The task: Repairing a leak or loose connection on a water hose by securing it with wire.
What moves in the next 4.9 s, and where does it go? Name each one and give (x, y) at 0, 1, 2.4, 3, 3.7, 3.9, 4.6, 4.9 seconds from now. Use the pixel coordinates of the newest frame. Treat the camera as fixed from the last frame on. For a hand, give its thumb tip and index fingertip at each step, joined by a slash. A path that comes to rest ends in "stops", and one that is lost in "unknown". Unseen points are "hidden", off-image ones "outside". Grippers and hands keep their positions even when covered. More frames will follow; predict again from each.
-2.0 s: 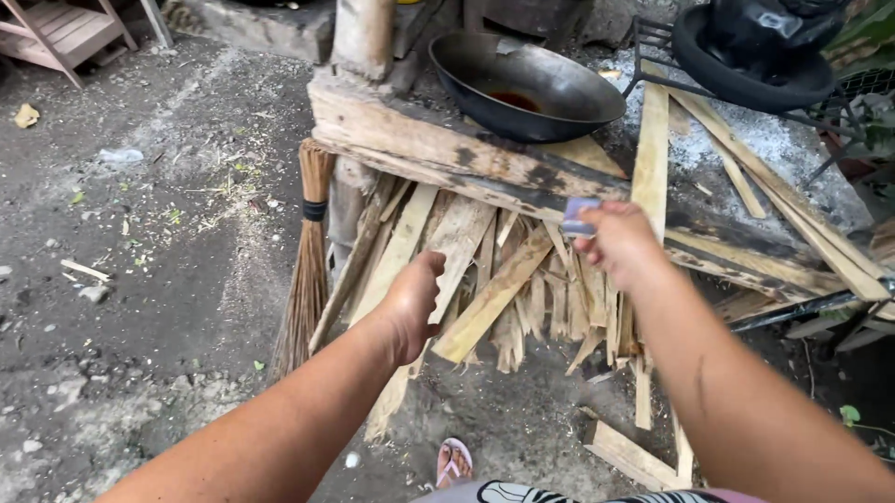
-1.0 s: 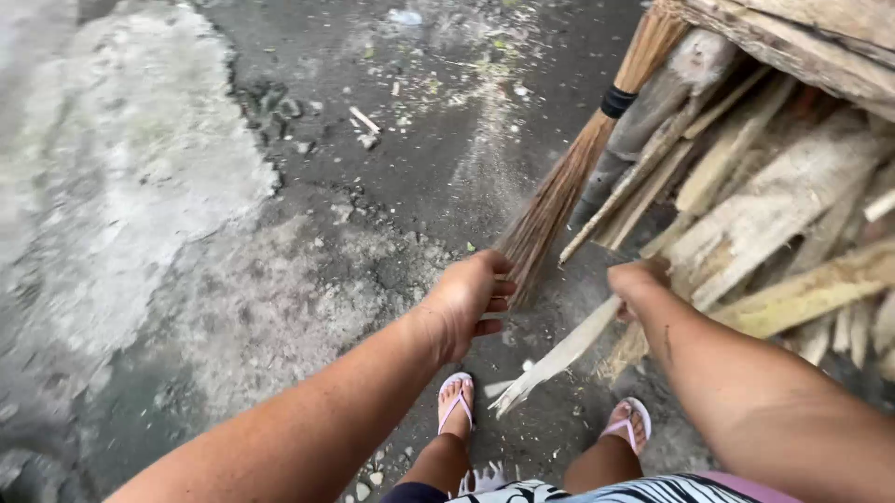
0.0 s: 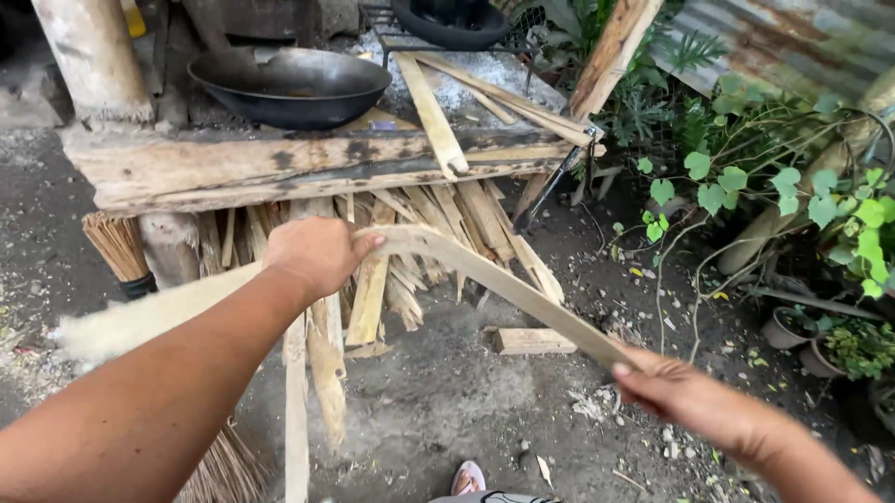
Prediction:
yellowish wood slat with a notched end: (431, 115) (446, 93) (384, 88) (363, 120) stops
smooth pale wood strip: (406, 240) (555, 215) (424, 110) (432, 85) stops
mottled tan wood plank: (369, 291) (369, 291) (369, 291) (369, 291) (371, 269) (361, 291) (437, 316) (548, 253)
left hand: (383, 236)/(348, 253) (461, 139)/(441, 156) (391, 150)/(372, 137) (281, 269)/(275, 287) (301, 385)/(287, 388) (313, 360)/(295, 367) (426, 332)/(384, 320) (451, 241)/(443, 244)
right hand: (616, 370)/(604, 350) (557, 222)/(543, 215) (428, 92)/(435, 91) (381, 304)/(365, 308) (370, 322)/(381, 329) (366, 332)/(369, 338) (482, 359)/(468, 356) (630, 286)/(621, 291)

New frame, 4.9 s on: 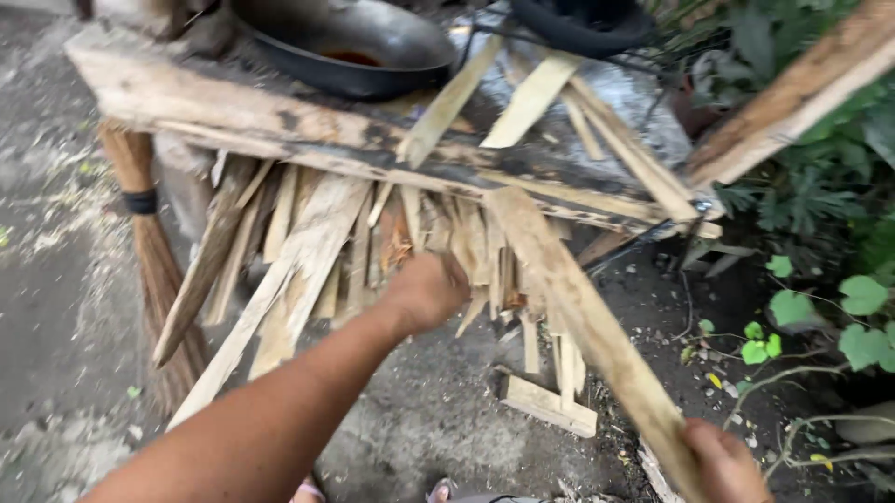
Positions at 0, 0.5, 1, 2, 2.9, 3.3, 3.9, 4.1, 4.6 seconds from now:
yellowish wood slat with a notched end: (447, 102) (467, 81) (471, 81) (466, 54) stops
mottled tan wood plank: (594, 335) (684, 203) (648, 119) (598, 75) hidden hidden hidden hidden hidden
wide splintered wood sheet: (305, 258) (305, 258) (305, 258) (305, 258) (312, 290) (294, 339) (277, 288) (310, 261) (446, 305)
left hand: (464, 285)/(458, 282) (452, 149)/(437, 114) (427, 142)/(434, 127) (335, 280)/(311, 252) (294, 273)/(276, 283) (295, 291)/(284, 296) (270, 321)/(260, 311) (287, 307)/(283, 299) (463, 292)/(450, 271)
right hand: (682, 424)/(669, 423) (704, 228)/(711, 237) (659, 131)/(676, 119) (453, 312)/(450, 286) (323, 243)/(329, 252) (290, 348)/(288, 360) (289, 277)/(298, 278) (315, 271)/(316, 275) (484, 266)/(470, 264)

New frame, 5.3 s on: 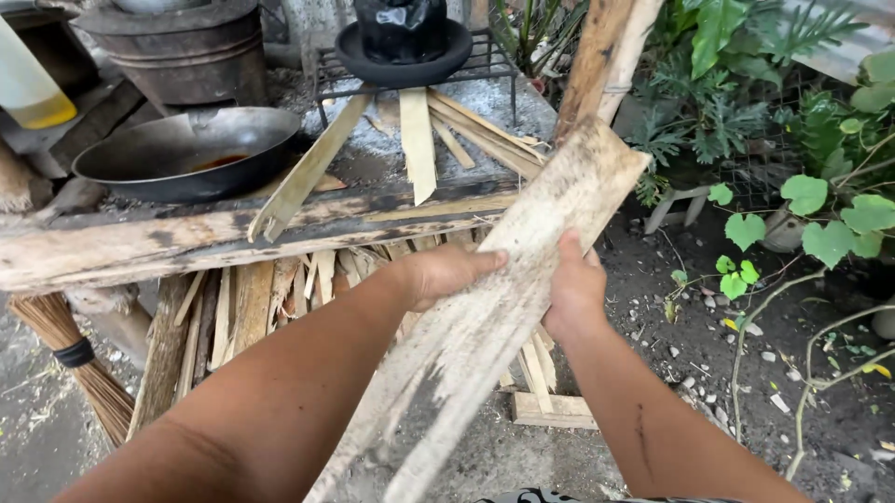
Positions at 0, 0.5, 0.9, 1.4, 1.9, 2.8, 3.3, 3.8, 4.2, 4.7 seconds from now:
yellowish wood slat with a notched end: (310, 165) (310, 165) (310, 165) (310, 165) (310, 165) (310, 165) (310, 165) (310, 165) (359, 133) (342, 109)
wide splintered wood sheet: (489, 300) (523, 243) (512, 262) (444, 267) (426, 258) (466, 254) (471, 282) (458, 256) (480, 210) (422, 159)
left hand: (506, 267)/(502, 275) (548, 180)/(555, 217) (543, 236)/(544, 257) (431, 304)/(442, 265) (458, 259)/(413, 272) (331, 72)/(397, 119) (299, 106)/(344, 145) (290, 75)/(330, 107) (361, 166)/(333, 143) (354, 180)/(347, 151)
right hand: (569, 234)/(558, 228) (637, 149)/(581, 160) (645, 178)/(588, 189) (583, 247)/(646, 176) (603, 312)/(594, 283) (469, 331)/(475, 285) (544, 373)/(533, 345) (509, 337)/(506, 319) (467, 228)/(499, 212) (371, 128)/(410, 137)

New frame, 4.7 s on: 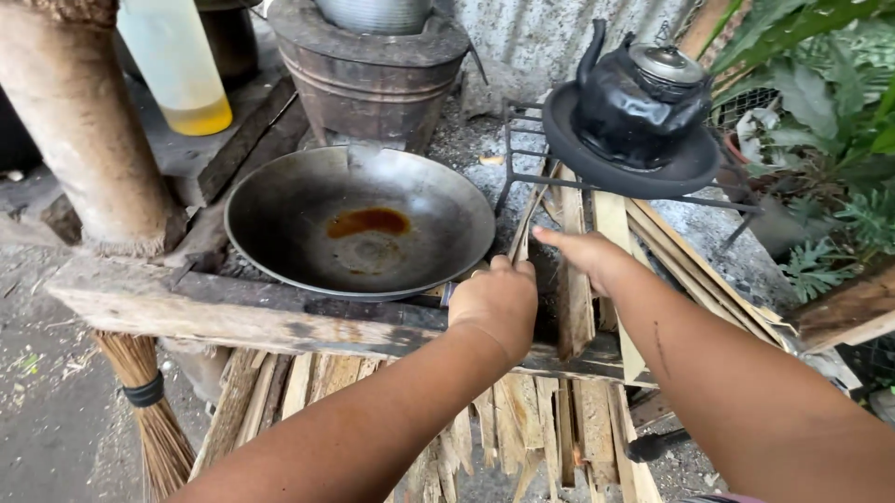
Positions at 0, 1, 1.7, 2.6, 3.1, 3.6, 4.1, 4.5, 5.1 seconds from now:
yellowish wood slat with a notched end: (529, 224) (577, 317) stops
wide splintered wood sheet: (573, 279) (638, 284) stops
left hand: (513, 316)/(513, 272) outside outside outside/(392, 485) outside/(497, 464) outside/(523, 466) outside outside outside
right hand: (534, 232)/(565, 245) outside (336, 500)/(370, 499) outside outside outside outside outside outside

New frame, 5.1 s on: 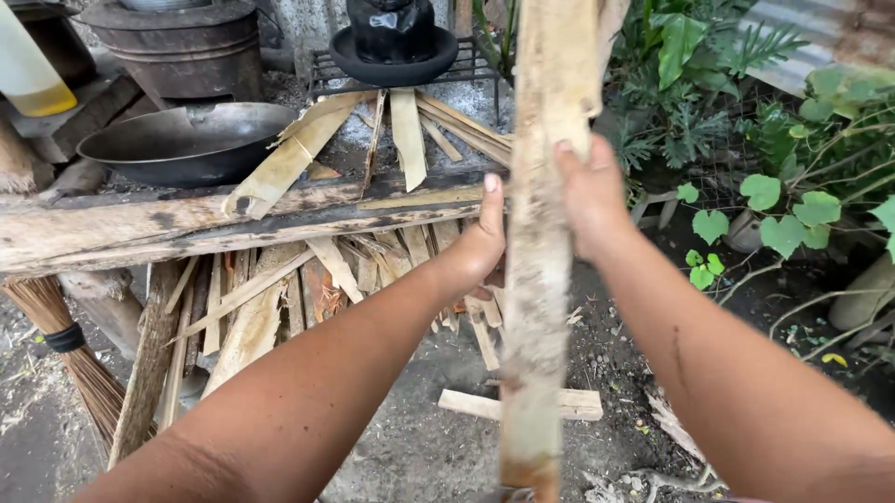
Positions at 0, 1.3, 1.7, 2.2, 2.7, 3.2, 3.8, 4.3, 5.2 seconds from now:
long brown-streaked wood strip: (543, 238) (420, 115) (386, 123) stops
short flat wood piece: (470, 405) (470, 405) (470, 405) (470, 405) (501, 368) (495, 405) (411, 226) hidden hidden
bunch of thin wood strips: hidden hidden hidden hidden hidden hidden hidden (334, 231) (345, 254)
left hand: (494, 175)/(531, 219) (419, 210)/(406, 189) (393, 242)/(377, 232) (402, 341)/(396, 338) (423, 370)/(424, 368) (420, 361)/(423, 359) (335, 336)/(339, 338) (295, 357)/(299, 356) (273, 349)/(272, 351)
right hand: (564, 140)/(559, 138) (476, 128)/(481, 136) (455, 114)/(464, 110) (490, 409)/(490, 401) (525, 387)/(522, 360) (499, 409)/(500, 397) (413, 242)/(425, 211) (338, 239)/(350, 238) (352, 268)/(359, 268)

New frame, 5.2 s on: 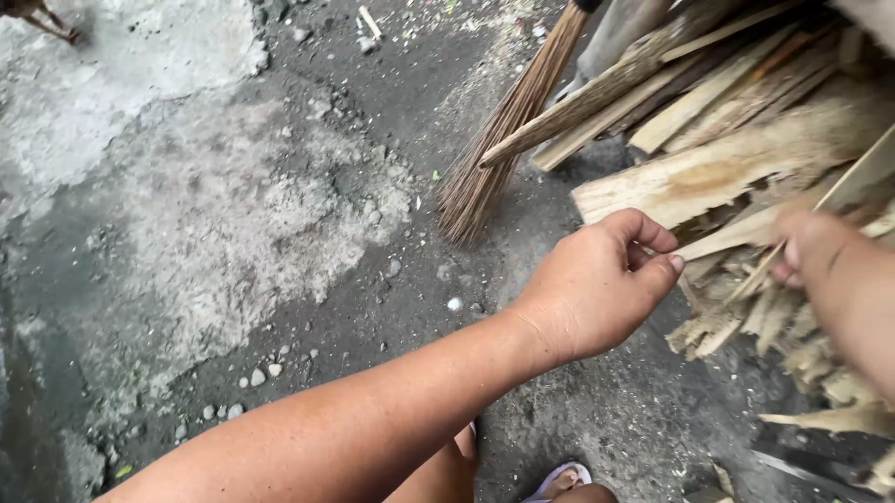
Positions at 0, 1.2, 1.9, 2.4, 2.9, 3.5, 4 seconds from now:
bunch of thin wood strips: (797, 224) (809, 201) outside outside outside outside hidden
left hand: (681, 268)/(665, 255) (813, 243)/(778, 245) outside unknown
right hand: (775, 243)/(776, 252) (727, 226)/(717, 251) outside outside outside outside unknown

